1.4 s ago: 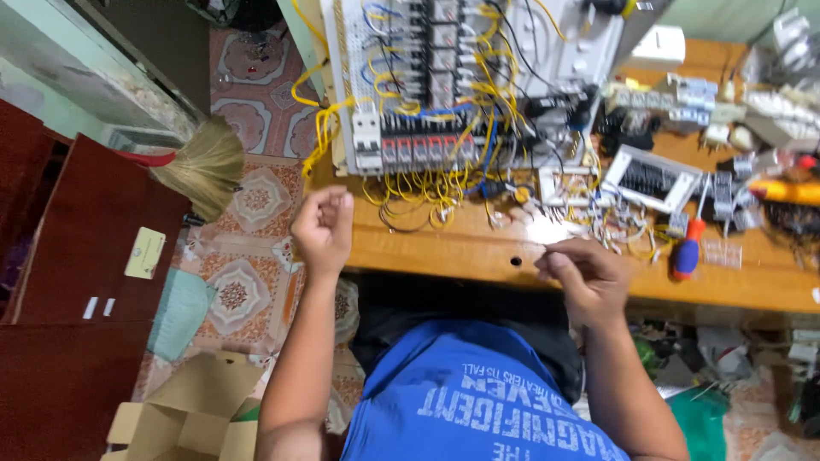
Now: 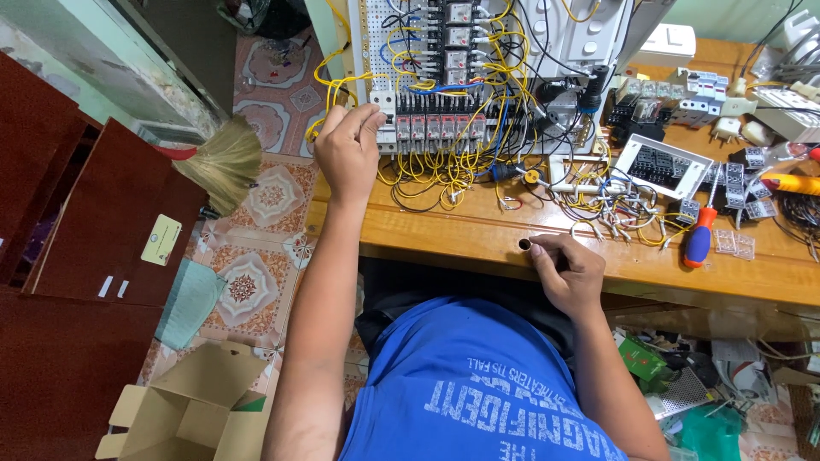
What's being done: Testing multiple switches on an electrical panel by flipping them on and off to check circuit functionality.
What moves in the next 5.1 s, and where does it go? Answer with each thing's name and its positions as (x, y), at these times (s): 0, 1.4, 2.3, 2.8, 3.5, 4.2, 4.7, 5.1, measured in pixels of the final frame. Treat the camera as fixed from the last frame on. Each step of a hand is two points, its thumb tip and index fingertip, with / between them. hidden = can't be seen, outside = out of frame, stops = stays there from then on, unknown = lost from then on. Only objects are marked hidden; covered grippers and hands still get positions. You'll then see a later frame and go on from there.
small white rocker switch: (539, 24) (539, 24) outside (547, 7) outside stops
left hand: (381, 111)/(377, 111) (431, 204)/(428, 209) stops
right hand: (535, 246)/(532, 243) (566, 127)/(577, 84) (539, 52)/outside (547, 68)/(547, 6) (547, 59)/outside (546, 61)/outside (546, 63)/outside (546, 60)/(551, 2)

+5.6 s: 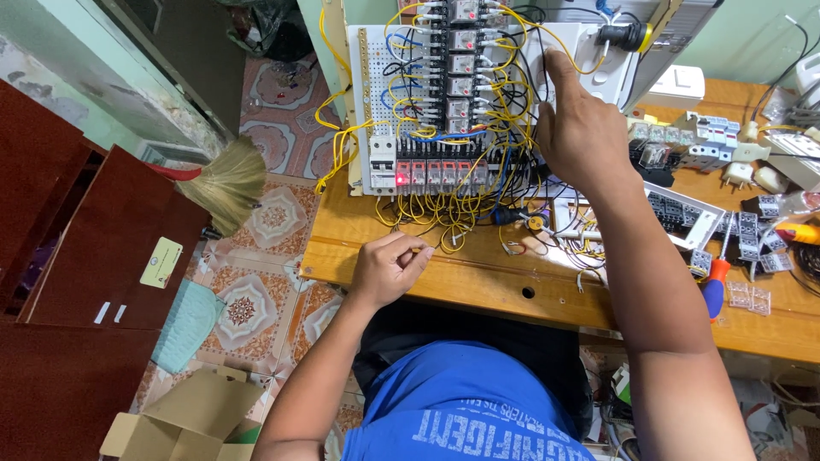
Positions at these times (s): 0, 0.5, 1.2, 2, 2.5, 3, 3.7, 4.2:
right hand: (545, 106)/(549, 59) (546, 105)/(553, 53) (535, 102)/(552, 50) (552, 116)/(551, 53) (563, 125)/(551, 50) (558, 123)/(555, 45) (559, 126)/(552, 56) (570, 117)/(555, 51)

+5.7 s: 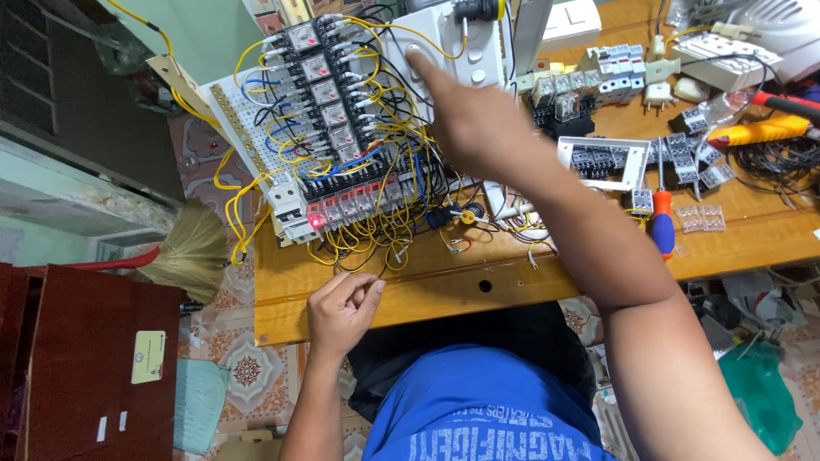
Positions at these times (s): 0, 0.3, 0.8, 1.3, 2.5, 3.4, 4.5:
right hand: (449, 116)/(414, 54) (571, 32)/(630, 90) (559, 58)/(598, 74) (441, 97)/(406, 38) (414, 103)/(409, 32) (430, 120)/(403, 75) (428, 124)/(406, 74)

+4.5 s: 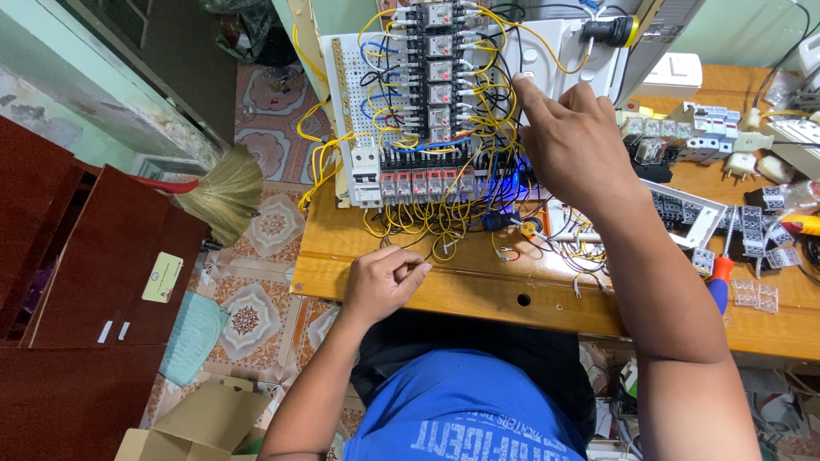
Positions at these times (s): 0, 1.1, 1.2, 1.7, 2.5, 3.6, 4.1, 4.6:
right hand: (524, 128)/(518, 75) (526, 127)/(520, 78) (525, 127)/(520, 77) (529, 129)/(517, 75) (526, 147)/(520, 79) (520, 136)/(524, 77) (527, 124)/(527, 74) (532, 129)/(533, 80)

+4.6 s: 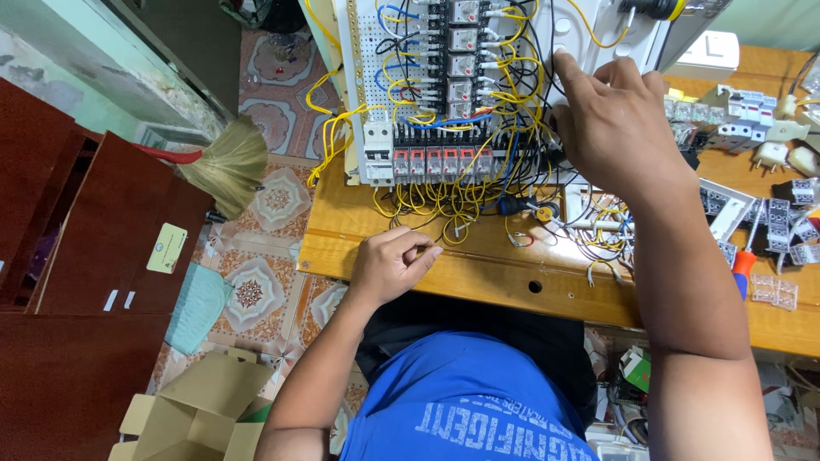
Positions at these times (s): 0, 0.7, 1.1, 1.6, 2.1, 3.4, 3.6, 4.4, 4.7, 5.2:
right hand: (558, 106)/(562, 53) (566, 116)/(556, 71) (562, 122)/(555, 71) (554, 123)/(553, 71) (557, 127)/(555, 76) (533, 124)/(558, 75) (531, 124)/(558, 73) (530, 124)/(557, 72) (564, 109)/(600, 58) (593, 84)/(640, 28)

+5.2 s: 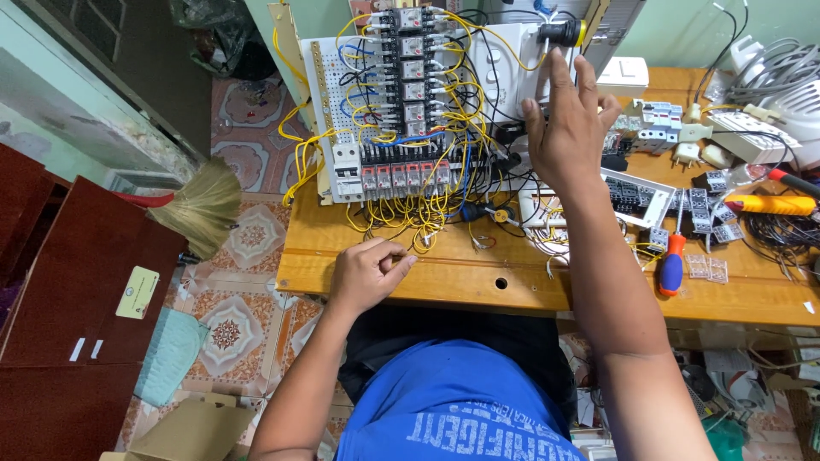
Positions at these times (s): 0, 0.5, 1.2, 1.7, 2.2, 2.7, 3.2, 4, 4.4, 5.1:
left hand: (411, 257)/(403, 258) (464, 404)/(501, 362) outside/(494, 458) outside outside outside outside outside stops
right hand: (528, 99)/(558, 52) (510, 103)/(547, 55) (516, 107)/(544, 59) (565, 96)/(546, 66) (540, 102)/(541, 58) (550, 109)/(540, 58) (536, 122)/(535, 66) (534, 113)/(540, 61) (537, 113)/(539, 60) (541, 102)/(534, 71)

